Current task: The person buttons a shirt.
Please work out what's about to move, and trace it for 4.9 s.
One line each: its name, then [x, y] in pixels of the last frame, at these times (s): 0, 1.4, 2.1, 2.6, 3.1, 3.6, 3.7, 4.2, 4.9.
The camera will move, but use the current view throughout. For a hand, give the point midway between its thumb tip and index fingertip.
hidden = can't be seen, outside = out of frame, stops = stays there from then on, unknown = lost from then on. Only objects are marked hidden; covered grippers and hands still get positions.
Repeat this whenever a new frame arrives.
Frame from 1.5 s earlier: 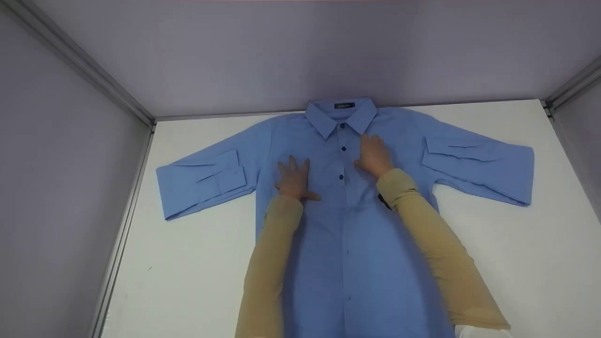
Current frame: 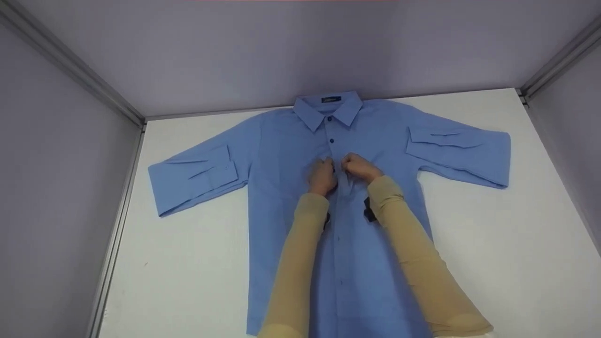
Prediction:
right hand: [346, 167] [335, 176] [340, 167] stops

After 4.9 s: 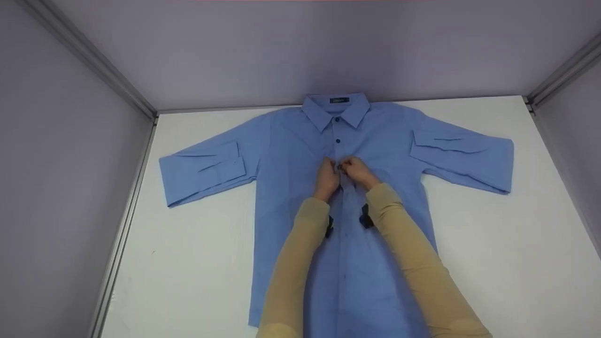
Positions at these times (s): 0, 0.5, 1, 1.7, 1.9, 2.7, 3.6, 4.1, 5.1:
left hand: [333, 166] [273, 174] [272, 184] [347, 200] [346, 199] [340, 200] [336, 201] [342, 200] [336, 198]
right hand: [343, 168] [403, 162] [406, 167] [348, 191] [346, 195] [354, 199] [345, 197] stops

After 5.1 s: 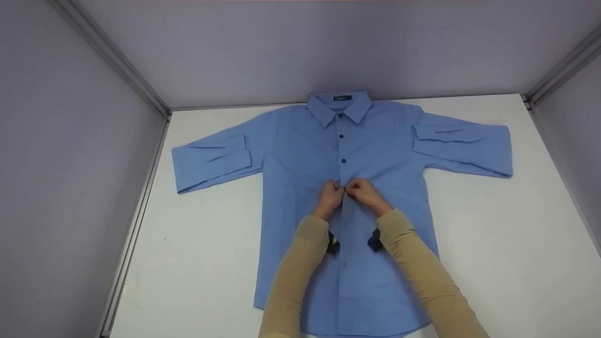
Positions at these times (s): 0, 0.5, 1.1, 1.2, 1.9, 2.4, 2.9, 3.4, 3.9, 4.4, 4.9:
left hand: [339, 190] [340, 189] [300, 209] [293, 212] [343, 204] [344, 208] [352, 227] [344, 224] [344, 220] [343, 219] [347, 232]
right hand: [346, 190] [346, 191] [390, 199] [397, 201] [352, 202] [352, 207] [352, 229] [358, 228] [357, 226] [356, 227] [353, 221]

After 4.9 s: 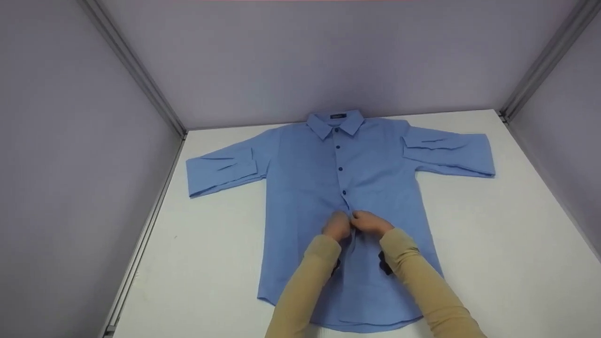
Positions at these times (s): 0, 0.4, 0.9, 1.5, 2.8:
left hand: [344, 227] [341, 221] [339, 217] [340, 217] [335, 217]

